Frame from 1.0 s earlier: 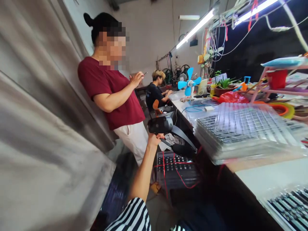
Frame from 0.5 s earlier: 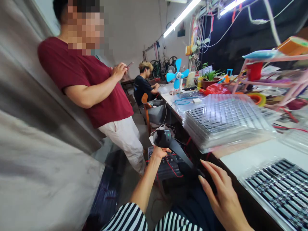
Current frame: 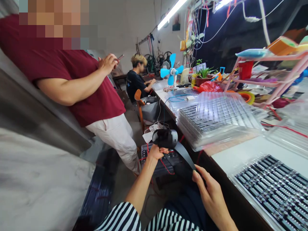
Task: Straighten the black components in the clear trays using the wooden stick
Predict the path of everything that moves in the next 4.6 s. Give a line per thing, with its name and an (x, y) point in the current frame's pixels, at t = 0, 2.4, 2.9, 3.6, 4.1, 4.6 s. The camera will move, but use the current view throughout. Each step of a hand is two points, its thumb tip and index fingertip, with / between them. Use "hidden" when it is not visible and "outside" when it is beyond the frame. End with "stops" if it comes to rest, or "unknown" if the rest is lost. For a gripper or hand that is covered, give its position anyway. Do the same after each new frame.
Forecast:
black headset with gray strap: (173, 148) (194, 86) (200, 94) stops
left hand: (165, 138)/(169, 140) (200, 97)/(198, 95) unknown

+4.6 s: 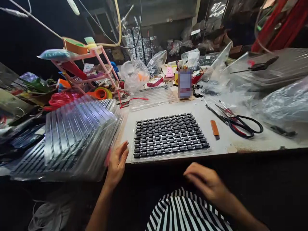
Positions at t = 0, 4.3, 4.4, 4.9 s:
orange stick-shaped utility knife: (215, 129) (221, 126) (221, 125) (151, 130)
left hand: (128, 150)/(127, 141) (145, 159)/(136, 142) (145, 158)/(137, 142) (145, 158)/(138, 145)
right hand: (190, 178)/(187, 179) (217, 125)/(218, 124) (218, 124)/(218, 123) (145, 131)/(150, 123)

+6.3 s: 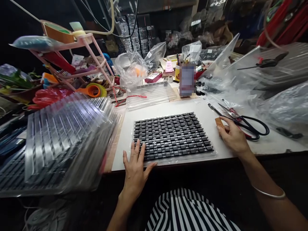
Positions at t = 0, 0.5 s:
orange stick-shaped utility knife: (220, 124) (214, 126)
left hand: (153, 160)/(144, 143) (164, 161)/(154, 142)

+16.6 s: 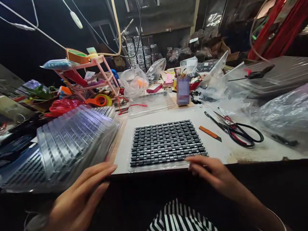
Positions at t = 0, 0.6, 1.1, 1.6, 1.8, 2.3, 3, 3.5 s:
orange stick-shaped utility knife: (210, 133) (210, 132) (220, 125) (217, 127) (215, 129) (215, 128) (221, 133) (215, 139)
right hand: (195, 168)/(187, 162) (214, 134)/(212, 129) (214, 131)/(219, 127) unknown

